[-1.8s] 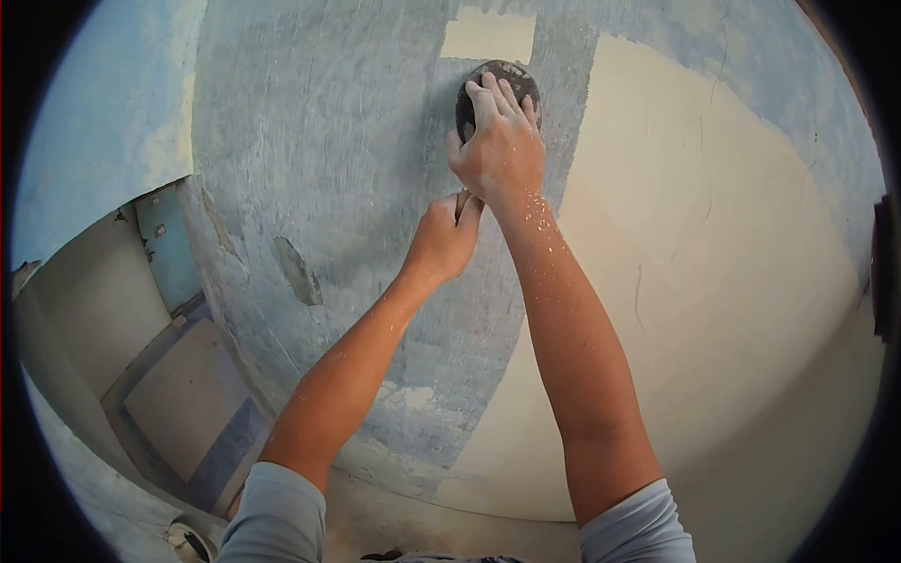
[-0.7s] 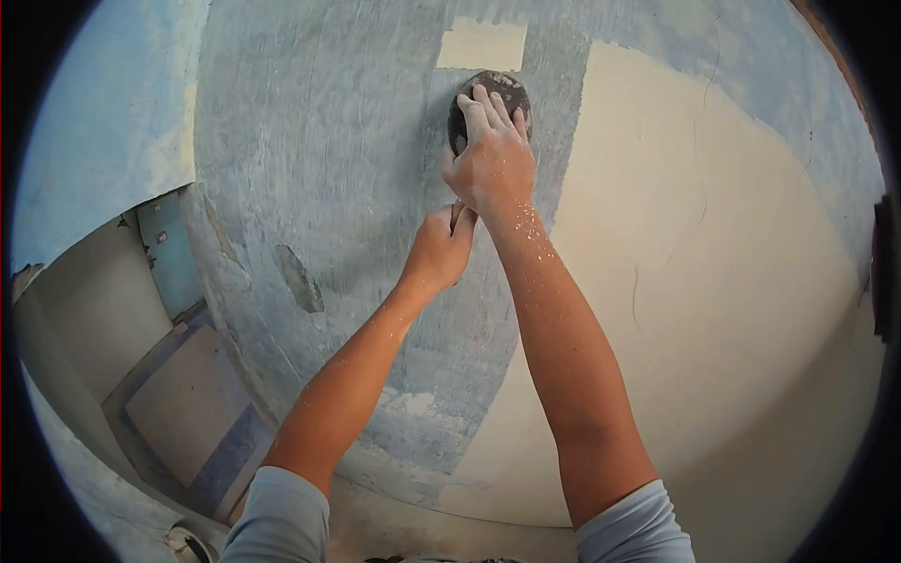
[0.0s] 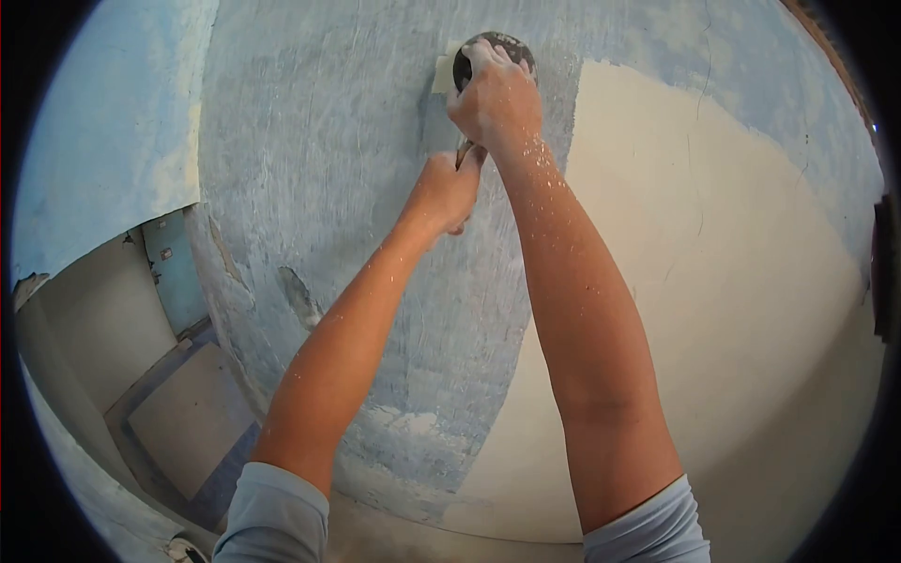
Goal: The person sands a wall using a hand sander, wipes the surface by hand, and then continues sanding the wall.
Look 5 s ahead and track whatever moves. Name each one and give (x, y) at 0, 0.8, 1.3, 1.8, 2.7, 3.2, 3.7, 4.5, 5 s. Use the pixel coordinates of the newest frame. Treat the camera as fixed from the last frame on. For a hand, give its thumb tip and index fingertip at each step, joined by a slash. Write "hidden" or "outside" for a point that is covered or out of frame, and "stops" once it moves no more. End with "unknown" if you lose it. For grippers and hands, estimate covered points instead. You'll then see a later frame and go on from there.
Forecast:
dark oval hand sander with wooden handle: (491, 73) (482, 131) (484, 77) (478, 132) (492, 85) (491, 96) (474, 144) (485, 70) (473, 135)
left hand: (483, 144)/(471, 181) (468, 212)/(464, 245) (470, 146)/(457, 183) (463, 216)/(458, 252) (482, 158)/(467, 196) (479, 172)/(467, 210) (457, 226)/(453, 260) (470, 143)/(458, 181) (458, 216)/(454, 253)
right hand: (464, 86)/(473, 57) (449, 150)/(460, 107) (454, 86)/(465, 62) (448, 155)/(457, 110) (468, 98)/(473, 71) (462, 119)/(471, 78) (441, 171)/(452, 125) (456, 89)/(463, 55) (442, 158)/(451, 114)

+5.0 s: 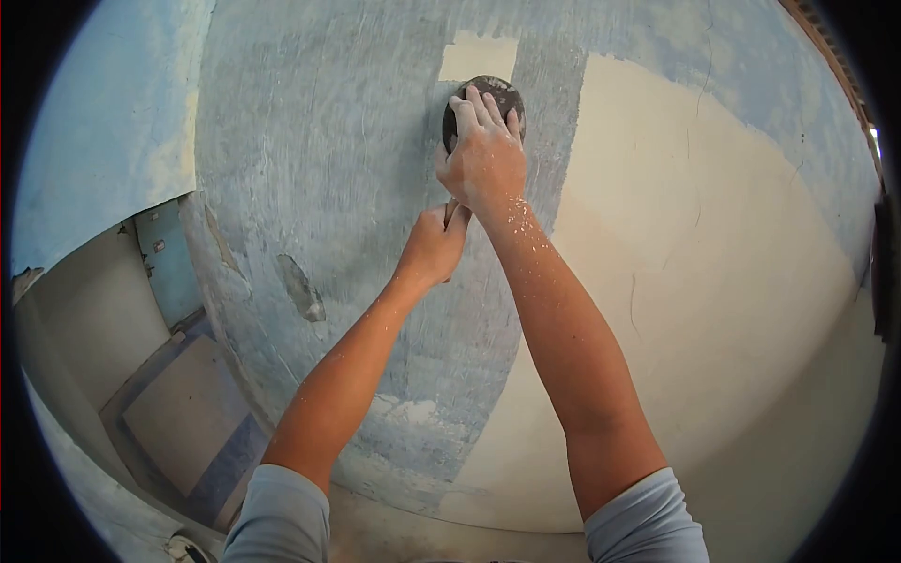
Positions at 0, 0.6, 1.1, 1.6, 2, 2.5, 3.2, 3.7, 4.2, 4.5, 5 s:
dark oval hand sander with wooden handle: (481, 122) (493, 60) (476, 130) (476, 116) (488, 65) (476, 122) (487, 64) (476, 115) (471, 125) (478, 83) (478, 90)
left hand: (465, 201)/(461, 238) (480, 129)/(466, 166) (461, 211)/(457, 246) (456, 194)/(449, 228) (469, 137)/(464, 179) (459, 200)/(457, 237) (472, 137)/(464, 174) (465, 193)/(457, 225) (456, 202)/(452, 233) (462, 159)/(461, 197) (466, 166)/(460, 202)
right hand: (450, 144)/(460, 101) (466, 76)/(471, 45) (445, 155)/(454, 110) (443, 137)/(455, 93) (460, 82)/(465, 46) (446, 145)/(454, 99) (460, 81)/(464, 47) (449, 137)/(452, 95) (440, 149)/(446, 103) (448, 104)/(452, 64) (448, 112)/(454, 75)

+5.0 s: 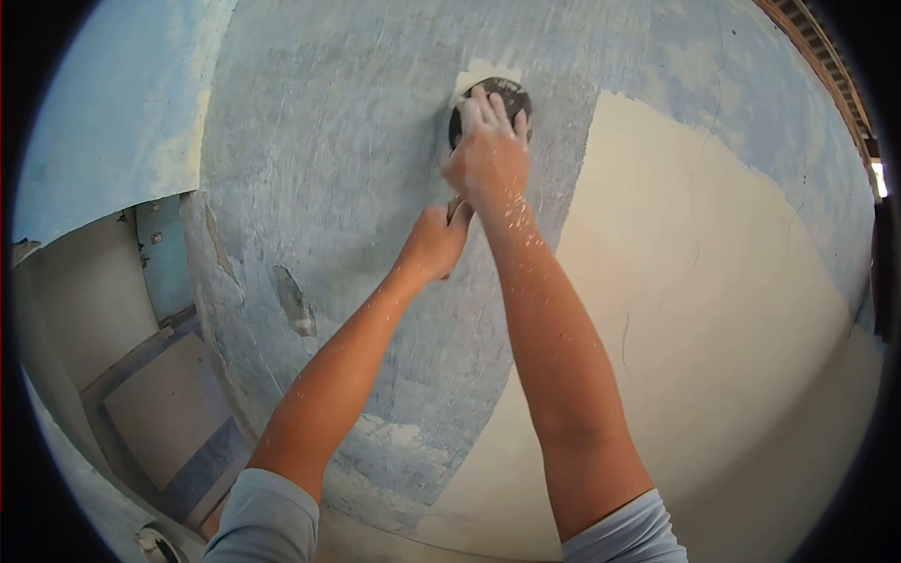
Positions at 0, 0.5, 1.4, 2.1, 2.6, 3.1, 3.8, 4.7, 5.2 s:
dark oval hand sander with wooden handle: (489, 121) (409, 398) (428, 482) (432, 505) (425, 486) (299, 471) (356, 199) (492, 165) (493, 154)
left hand: (470, 198)/(462, 233) (389, 449)/(385, 470) (442, 533)/(431, 545) (453, 544)/outside (444, 529)/(440, 542) (301, 487)/(263, 465) (338, 242)/(348, 191) (485, 191)/(517, 156) (478, 174)/(512, 143)
right hand: (457, 141)/(466, 103) (432, 443)/(431, 400) outside outside (505, 555)/(501, 549) (499, 546)/(496, 534) (677, 221)/(684, 191) stops

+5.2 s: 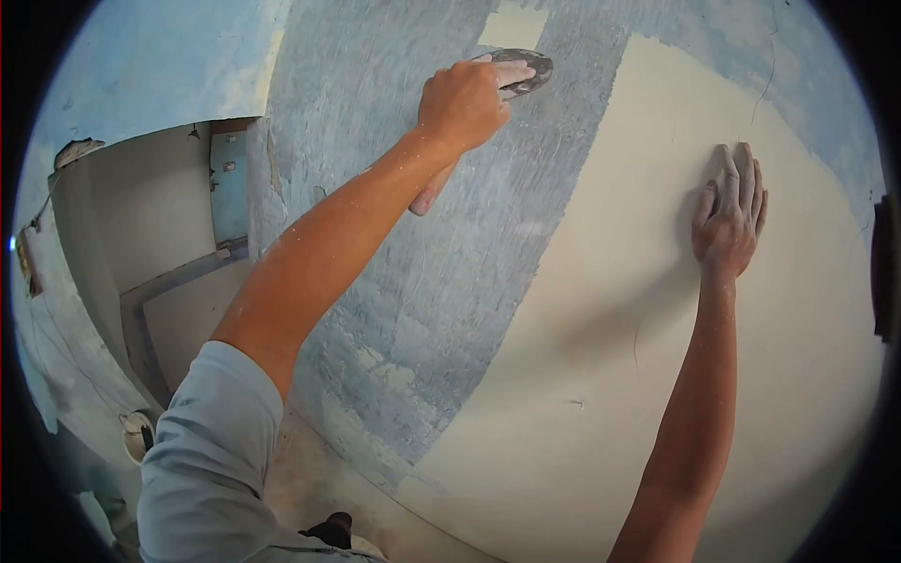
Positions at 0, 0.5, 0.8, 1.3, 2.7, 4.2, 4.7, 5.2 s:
dark oval hand sander with wooden handle: (501, 79) (497, 86) (500, 78) (501, 69) (504, 70) (518, 33) (520, 31) (518, 49)
left hand: (483, 95)/(524, 71) (481, 108)/(519, 80) (477, 96)/(517, 72) (482, 88)/(521, 64) (491, 97)/(526, 69) (514, 55)/(536, 31) (510, 53)/(539, 30) (506, 69)/(542, 46)

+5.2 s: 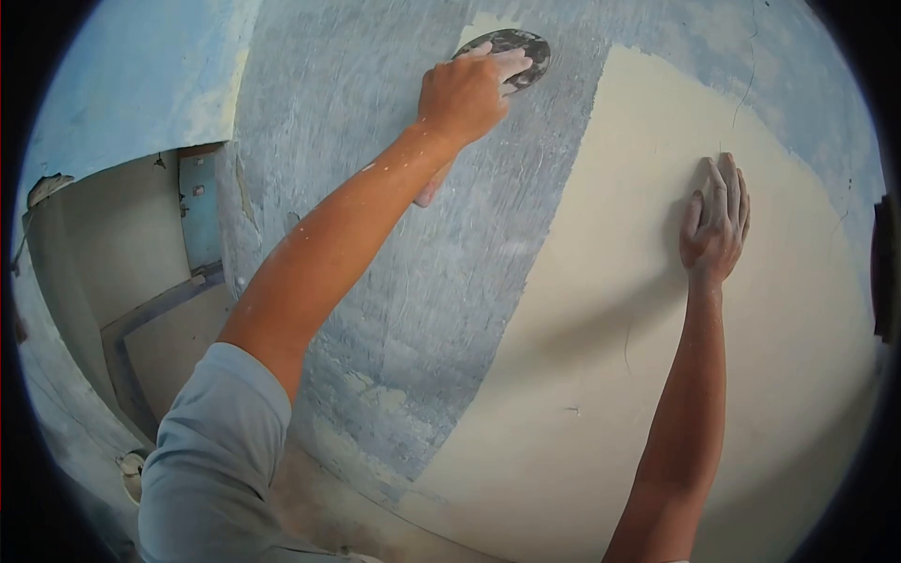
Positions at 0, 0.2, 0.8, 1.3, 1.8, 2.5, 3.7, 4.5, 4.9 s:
dark oval hand sander with wooden handle: (498, 65) (490, 83) (482, 84) (479, 84) (476, 84) (482, 63) (458, 103) (474, 68) (462, 93)
left hand: (486, 87)/(522, 61) (472, 108)/(514, 78) (470, 106)/(504, 79) (471, 105)/(503, 78) (470, 101)/(499, 78) (476, 80)/(505, 57) (458, 121)/(485, 96) (466, 87)/(499, 64) (456, 111)/(488, 85)

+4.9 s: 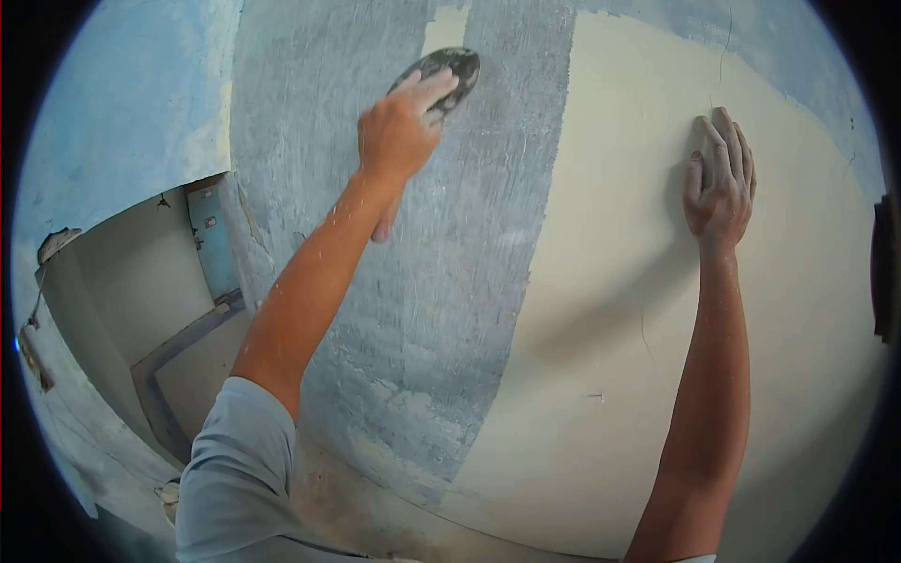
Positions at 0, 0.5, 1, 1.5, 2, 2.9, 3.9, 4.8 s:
dark oval hand sander with wooden handle: (431, 90) (446, 25) (440, 52) (423, 103) (440, 29) (429, 45) (425, 68) (432, 26)
left hand: (428, 109)/(455, 77) (439, 51)/(463, 19) (440, 66)/(462, 38) (421, 121)/(446, 91) (431, 50)/(451, 24) (416, 64)/(442, 36) (427, 79)/(447, 56) (424, 39)/(447, 13)

